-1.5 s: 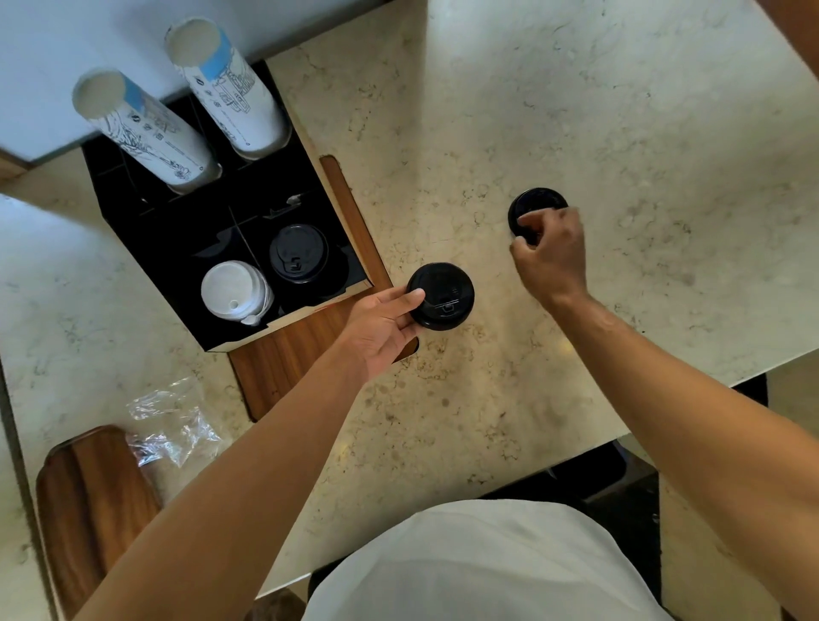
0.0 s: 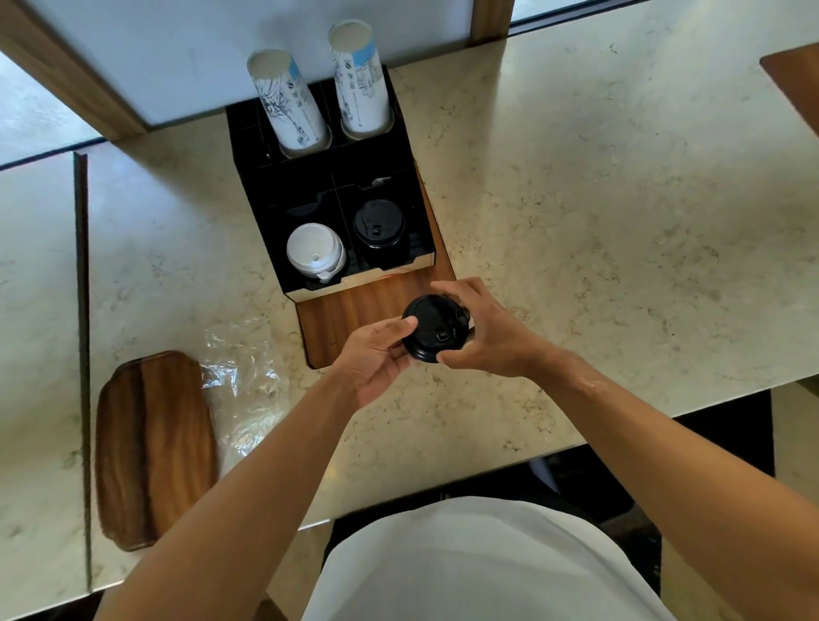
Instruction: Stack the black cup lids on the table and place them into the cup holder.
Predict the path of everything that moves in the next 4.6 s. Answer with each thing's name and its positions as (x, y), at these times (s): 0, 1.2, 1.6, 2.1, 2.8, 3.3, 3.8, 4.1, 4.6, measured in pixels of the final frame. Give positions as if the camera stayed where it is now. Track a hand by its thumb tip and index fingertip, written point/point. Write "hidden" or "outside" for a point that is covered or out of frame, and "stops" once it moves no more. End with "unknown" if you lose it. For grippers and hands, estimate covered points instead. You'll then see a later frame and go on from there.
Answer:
black cup lid: (434, 333) (390, 252) (384, 214) (381, 214) (378, 217) (377, 217) hidden hidden hidden
black cup lid: (435, 325) (391, 244) (383, 208) (381, 210) (377, 212) stops
left hand: (413, 321)/(423, 323) (363, 243)/(360, 243) (359, 214)/(350, 209) (350, 218)/(354, 225) (351, 217)/(351, 208) (351, 220)/(351, 212) (337, 222)/(336, 211) (308, 258)/(306, 255) (204, 381)/(207, 372)
right hand: (438, 357)/(434, 289) (410, 243)/(414, 235) (400, 204)/(416, 201) (400, 206)/(413, 204) (394, 207)/(406, 209) (392, 209)/(404, 211) (410, 220)/(404, 228) (403, 259)/(402, 252) (305, 365)/(308, 370)

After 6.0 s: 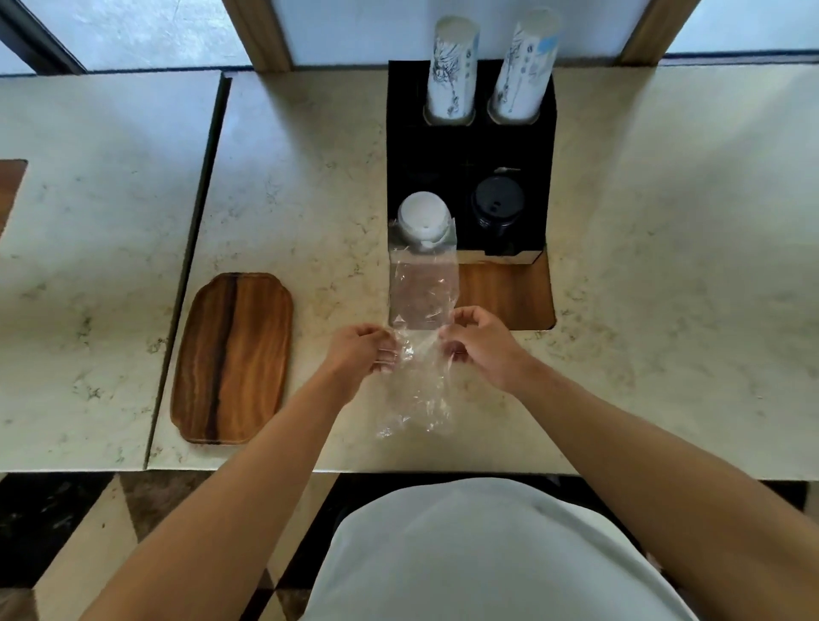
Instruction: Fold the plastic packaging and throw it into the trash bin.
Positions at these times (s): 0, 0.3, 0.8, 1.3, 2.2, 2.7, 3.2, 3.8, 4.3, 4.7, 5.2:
clear plastic packaging: (420, 335) (452, 319) (448, 292) (453, 309) (445, 335) (452, 321) (455, 340) (455, 349) (454, 362) (456, 349) (455, 341)
left hand: (391, 343)/(396, 346) (418, 340)/(429, 328) (416, 344)/(433, 326) (447, 334)/(441, 327) (430, 343)/(434, 339) (431, 345)/(443, 320) (431, 319)/(448, 337) (450, 365)/(451, 347) (446, 378)/(452, 361) (450, 358)/(454, 357) (448, 345)/(447, 343)
right hand: (441, 336)/(451, 320) (485, 332)/(484, 325) (498, 344)/(483, 328) (475, 345)/(483, 355) (478, 342)/(470, 333) (490, 344)/(477, 319) (500, 309)/(468, 329) (489, 350)/(487, 318) (482, 355)/(478, 324) (476, 335)/(477, 322) (466, 358)/(458, 356)

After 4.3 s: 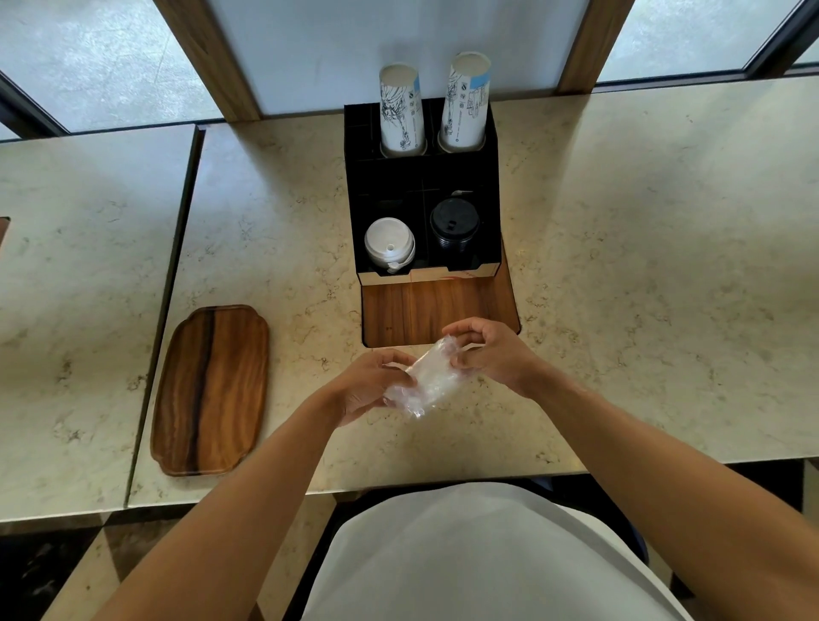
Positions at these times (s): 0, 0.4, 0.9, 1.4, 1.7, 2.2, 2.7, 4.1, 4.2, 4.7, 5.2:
clear plastic packaging: (430, 376) (431, 363) (430, 356) (427, 357) (422, 355) (425, 339) (434, 348) (480, 371) (500, 379) (646, 466) (773, 577)
left hand: (416, 388)/(422, 372) (419, 369)/(423, 368) (416, 357)/(416, 355) (413, 357)/(414, 352) (410, 357)/(409, 359) (403, 363)/(412, 340) (428, 386)/(418, 335) (463, 375)/(464, 374) (476, 384)/(475, 381) (636, 488)/(621, 467) (756, 578)/(745, 548)
right hand: (449, 364)/(443, 335) (439, 344)/(443, 333) (433, 367)/(428, 367) (427, 364)/(436, 342) (434, 362)/(431, 354) (443, 346)/(433, 334) (453, 346)/(437, 347) (493, 377)/(490, 377) (508, 386)/(505, 385) (662, 480)/(651, 469) (768, 592)/(776, 591)

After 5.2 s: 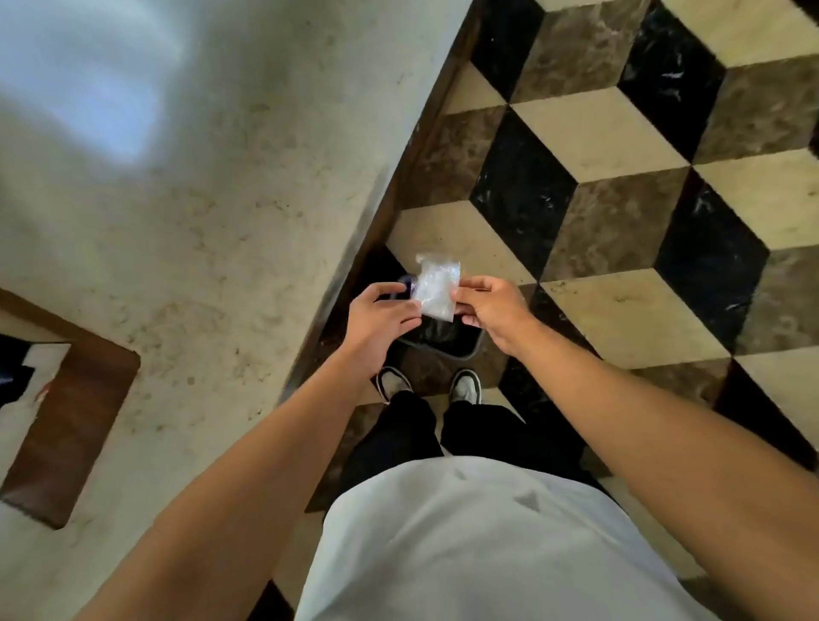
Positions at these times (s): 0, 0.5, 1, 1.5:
clear plastic packaging: (436, 287) (459, 323) (436, 316) (422, 309)
left hand: (420, 307)/(405, 294) (441, 332)/(440, 327) (425, 323)/(422, 320) (420, 316)/(411, 310)
right hand: (450, 294)/(453, 287) (468, 332)/(468, 326) (448, 324)/(447, 318) (439, 325)/(436, 323)

